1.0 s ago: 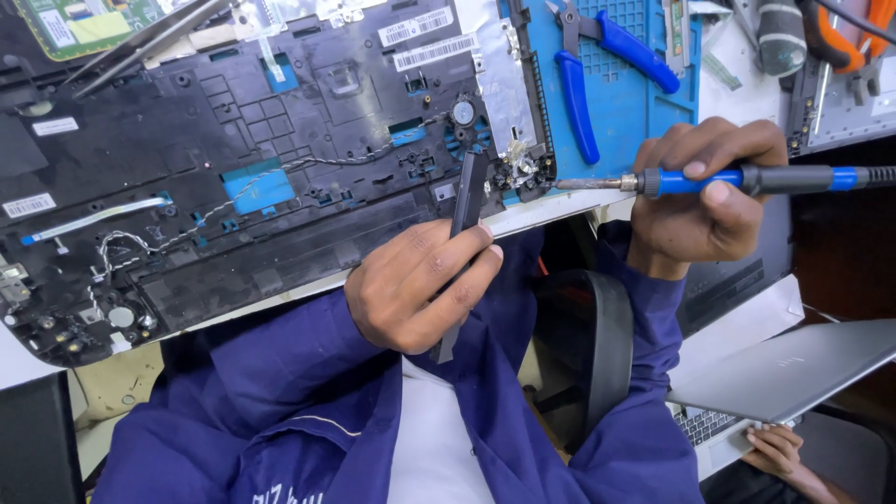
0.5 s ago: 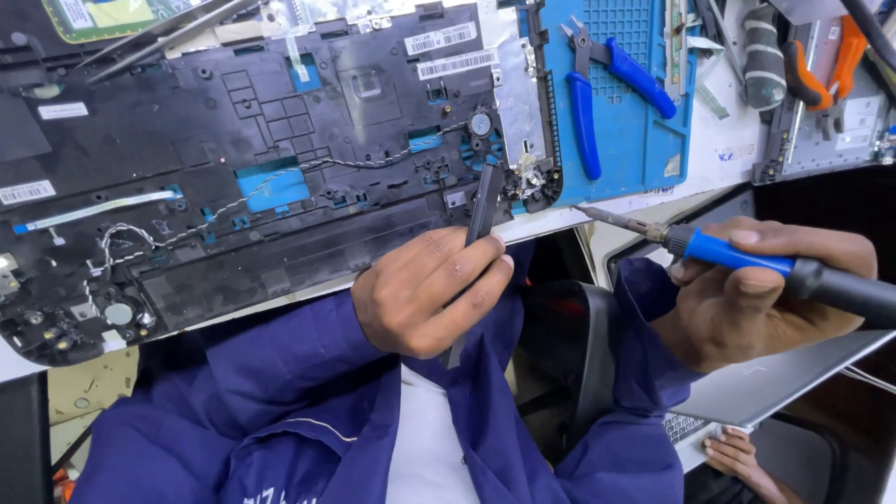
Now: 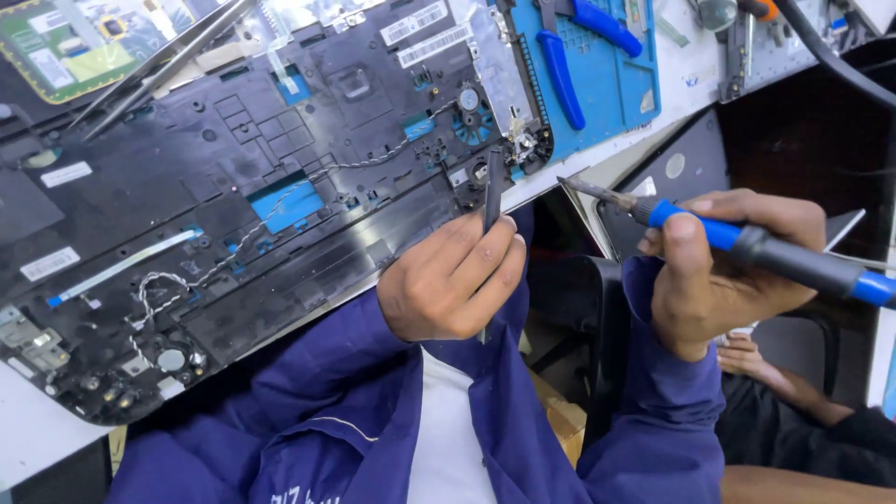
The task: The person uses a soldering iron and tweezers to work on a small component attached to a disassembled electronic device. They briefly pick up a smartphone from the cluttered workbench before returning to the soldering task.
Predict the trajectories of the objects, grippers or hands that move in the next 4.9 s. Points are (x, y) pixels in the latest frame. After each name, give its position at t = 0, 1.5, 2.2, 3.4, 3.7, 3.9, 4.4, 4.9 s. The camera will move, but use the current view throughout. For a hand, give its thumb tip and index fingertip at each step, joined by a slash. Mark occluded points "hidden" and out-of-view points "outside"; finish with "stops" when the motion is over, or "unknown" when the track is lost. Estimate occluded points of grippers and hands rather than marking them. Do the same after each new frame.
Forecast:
blue and black soldering iron: (739, 242) (672, 234) (669, 231) (670, 230) (670, 228) (672, 224) (698, 210) (700, 203)
right hand: (684, 207)/(715, 210) (623, 202)/(648, 202) (620, 200)/(645, 201) (622, 203)/(646, 202) (621, 202)/(646, 202) (622, 201)/(646, 200) (652, 184)/(673, 185) (656, 183)/(667, 178)

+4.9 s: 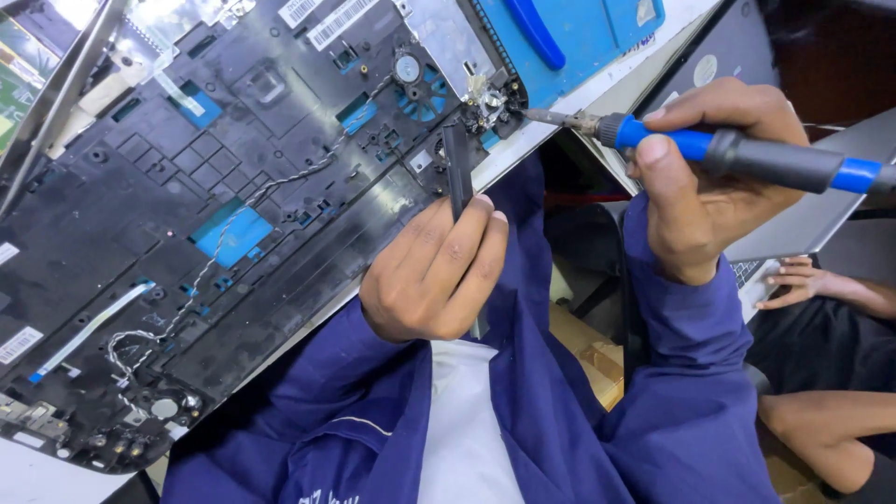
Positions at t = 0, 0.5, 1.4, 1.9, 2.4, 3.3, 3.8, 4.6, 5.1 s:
blue and black soldering iron: (714, 148) (709, 149) (786, 93) (724, 52) (711, 43) (714, 58) (723, 59) (740, 32) (721, 9)
long black plastic strip: (463, 210) (463, 211) (463, 208) (462, 209) (463, 209) (463, 210) (465, 208) (455, 208) (444, 204)
left hand: (496, 217)/(500, 219) (496, 218)/(501, 219) (497, 216)/(499, 219) (497, 216)/(499, 219) (495, 218)/(499, 218) (496, 220)/(499, 220) (496, 221)/(499, 219) (486, 218)/(489, 216) (470, 217)/(476, 212)
right hand: (652, 134)/(669, 120) (647, 133)/(664, 122) (738, 113)/(732, 82) (687, 65)/(679, 44) (671, 55)/(668, 39) (676, 65)/(680, 40) (677, 66)/(684, 39) (694, 37)/(698, 25) (676, 26)/(671, 17)

